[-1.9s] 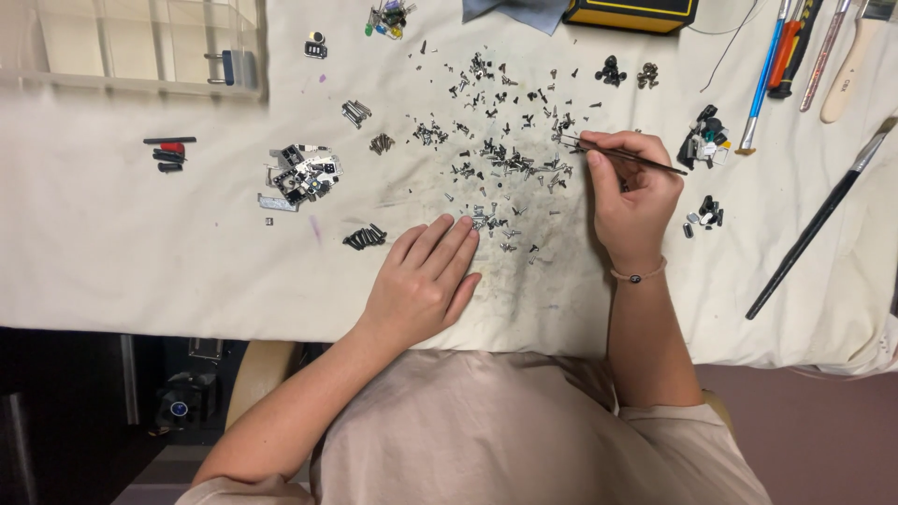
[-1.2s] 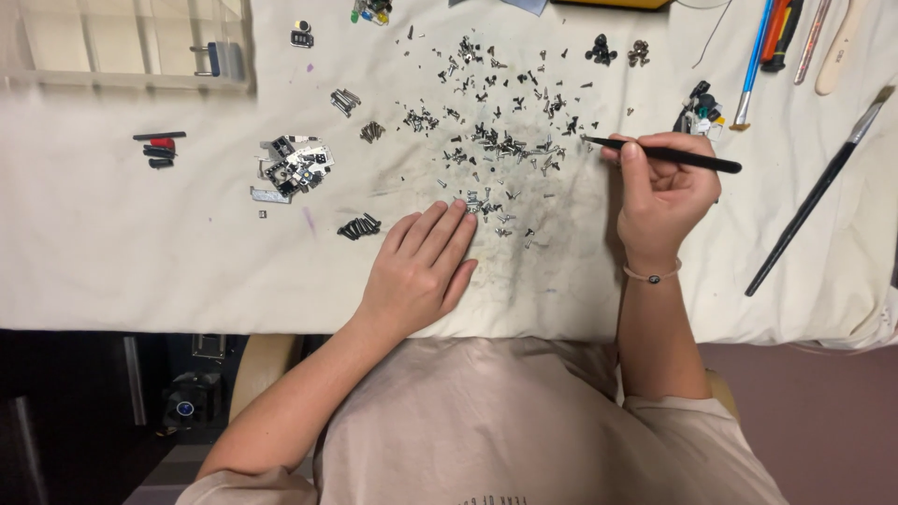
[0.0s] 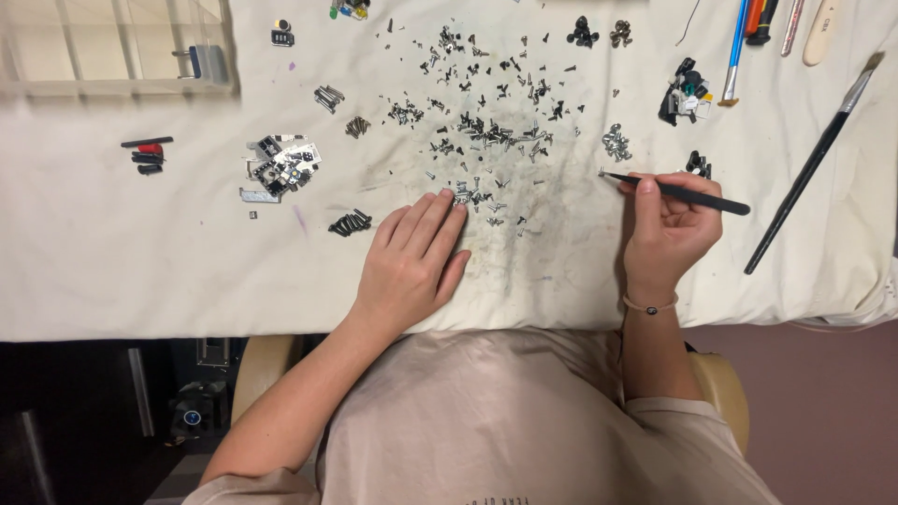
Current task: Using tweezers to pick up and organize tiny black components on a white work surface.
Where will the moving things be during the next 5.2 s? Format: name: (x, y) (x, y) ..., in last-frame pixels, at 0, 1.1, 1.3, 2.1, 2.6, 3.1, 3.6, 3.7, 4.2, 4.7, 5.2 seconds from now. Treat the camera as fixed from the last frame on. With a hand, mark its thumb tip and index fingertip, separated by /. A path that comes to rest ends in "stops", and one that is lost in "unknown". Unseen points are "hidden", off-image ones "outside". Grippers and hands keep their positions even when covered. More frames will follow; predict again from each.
black tweezers: (676, 192) (660, 211) (621, 201) (539, 182) (537, 190) (535, 195) (656, 214) (622, 215) (520, 191) (636, 201) (644, 221)
left hand: (471, 249)/(466, 206) (471, 250)/(467, 213) (470, 250)/(464, 211) (451, 251)/(458, 220) (462, 264)/(437, 265) (473, 266)/(440, 271) stops
right hand: (649, 176)/(665, 180) (636, 196)/(654, 195) (589, 192)/(612, 189) (511, 178)/(523, 177) (507, 182)/(520, 185) (507, 183)/(522, 186) (630, 198)/(646, 205) (594, 202)/(614, 207) (495, 188)/(505, 187) (609, 187)/(627, 192) (621, 204)/(638, 211)

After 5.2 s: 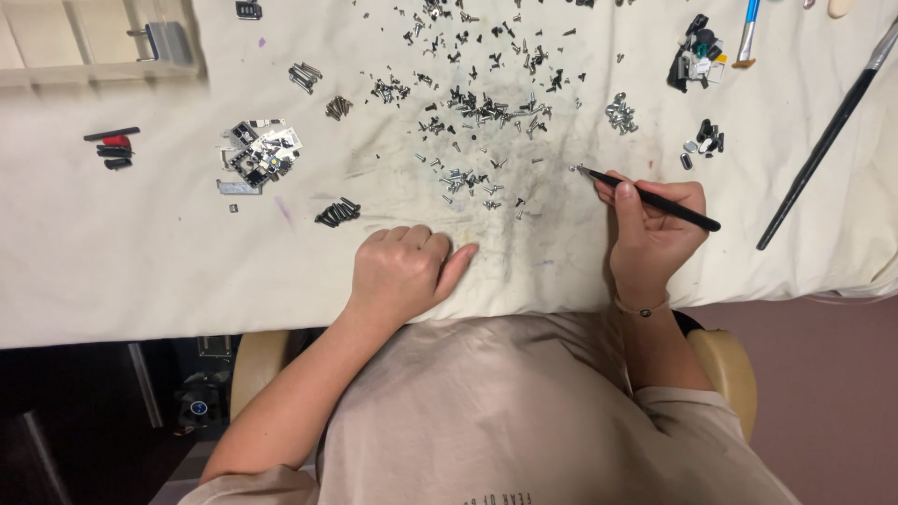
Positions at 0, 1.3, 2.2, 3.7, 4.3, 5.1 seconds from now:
black tweezers: (650, 198) (606, 194) (608, 169) (640, 198) (652, 200) (590, 150)
right hand: (624, 181)/(643, 187) (571, 183)/(595, 188) (566, 159)/(586, 164) (611, 185)/(627, 189) (622, 190)/(644, 192) (555, 141)/(578, 139)

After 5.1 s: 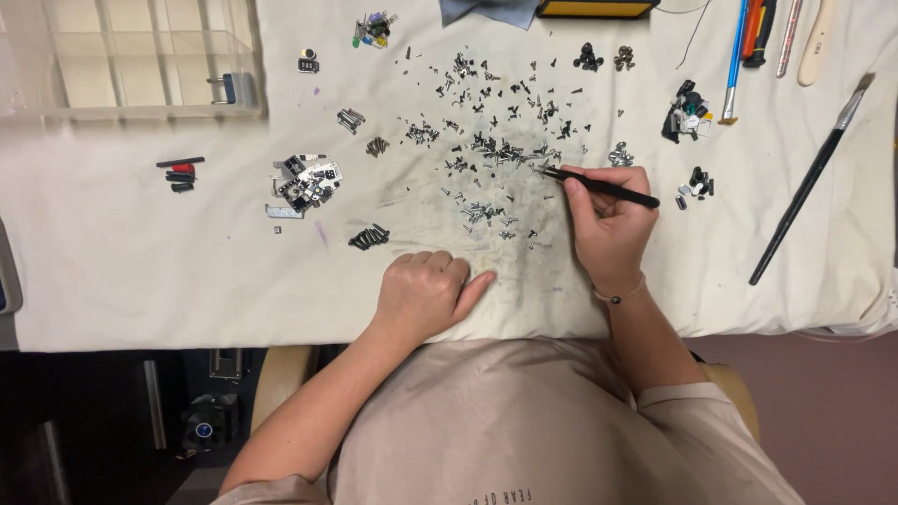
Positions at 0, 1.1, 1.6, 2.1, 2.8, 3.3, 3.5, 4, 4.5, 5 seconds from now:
black tweezers: (600, 187) (661, 245) (602, 202) (661, 228) (658, 251) (603, 177) (586, 167) (651, 204) (663, 239) (670, 239)
right hand: (570, 178)/(590, 177) (641, 232)/(659, 237) (578, 190)/(596, 193) (640, 211)/(657, 222) (635, 238)/(654, 245) (576, 170)/(605, 168) (560, 161)/(587, 162) (628, 189)/(661, 199) (641, 224)/(675, 230) (646, 226)/(689, 223)

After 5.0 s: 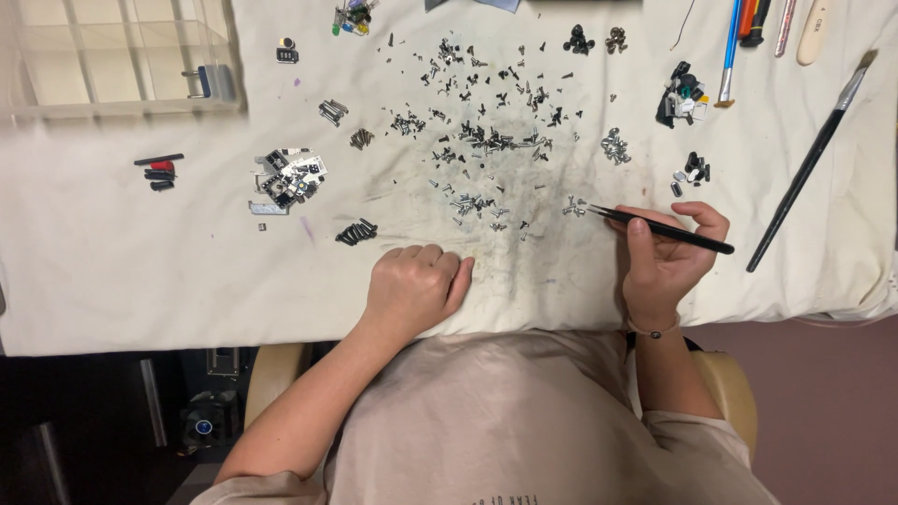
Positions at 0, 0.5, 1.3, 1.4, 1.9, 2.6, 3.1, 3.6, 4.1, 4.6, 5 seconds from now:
black tweezers: (661, 229) (616, 137) (658, 208) (653, 228) (634, 238) (535, 222) (540, 216) (633, 195) (699, 174) (559, 222) (578, 218)
left hand: (466, 266)/(449, 270) (465, 267)/(448, 271) (465, 267)/(448, 271) (464, 266)/(447, 271) (463, 266)/(446, 272) (463, 266)/(445, 275) (462, 266)/(445, 275) (467, 260)/(437, 286) (467, 259)/(438, 284) (462, 266)/(445, 275) (463, 267)/(444, 276)
right hand: (637, 216)/(681, 212) (591, 126)/(617, 129) (625, 191)/(662, 181) (626, 215)/(658, 206) (609, 222)/(637, 218) (508, 211)/(529, 214) (511, 208)/(531, 210) (609, 181)/(633, 188) (681, 162)/(706, 167) (532, 217)/(553, 221) (547, 213)/(569, 216)

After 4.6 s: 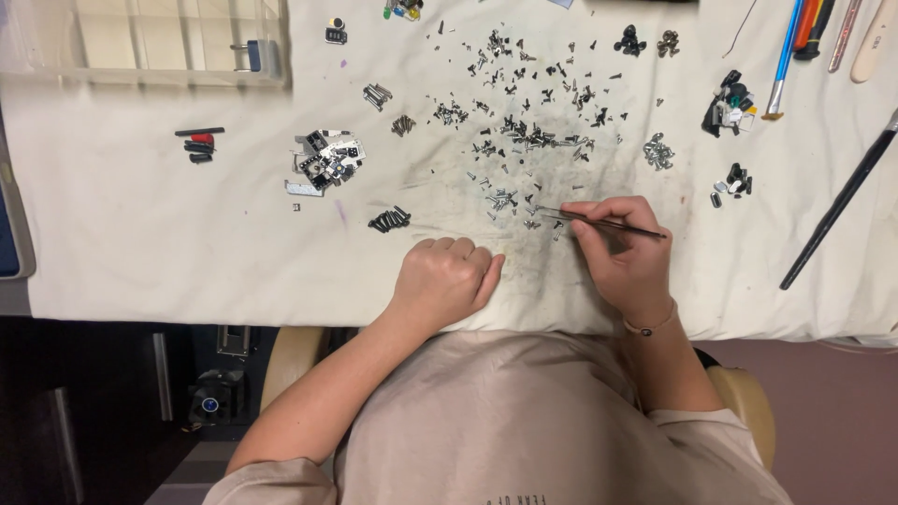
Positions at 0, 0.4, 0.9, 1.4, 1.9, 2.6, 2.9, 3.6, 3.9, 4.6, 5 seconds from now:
black tweezers: (602, 223) (620, 220) (591, 217) (707, 221) (707, 230) (596, 223) (586, 226) (687, 234) (696, 225) (547, 196) (540, 194)
right hand: (573, 216)/(595, 221) (589, 213)/(611, 217) (564, 212)/(586, 212) (681, 206)/(705, 215) (681, 216)/(705, 221) (569, 216)/(588, 220) (559, 216)/(577, 220) (658, 218)/(672, 225) (667, 212)/(691, 212) (521, 193)/(533, 192) (517, 189)/(525, 189)

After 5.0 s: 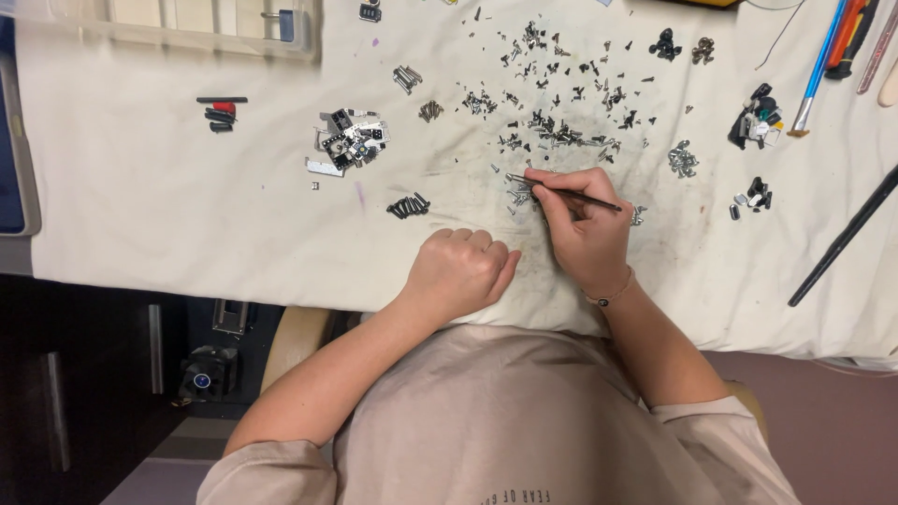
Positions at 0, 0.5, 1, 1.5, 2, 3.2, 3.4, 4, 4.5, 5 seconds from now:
black tweezers: (564, 192) (721, 227) (738, 223) (564, 165) (553, 177) (734, 241) (695, 218) (582, 192) (584, 194) (597, 194)
right hand: (541, 185)/(550, 187) (694, 213)/(720, 221) (707, 207)/(741, 212) (534, 163)/(554, 159) (527, 167)/(542, 169) (699, 227)/(721, 220) (660, 203)/(674, 205) (558, 181)/(561, 177) (562, 181)/(565, 177) (571, 180)/(579, 172)

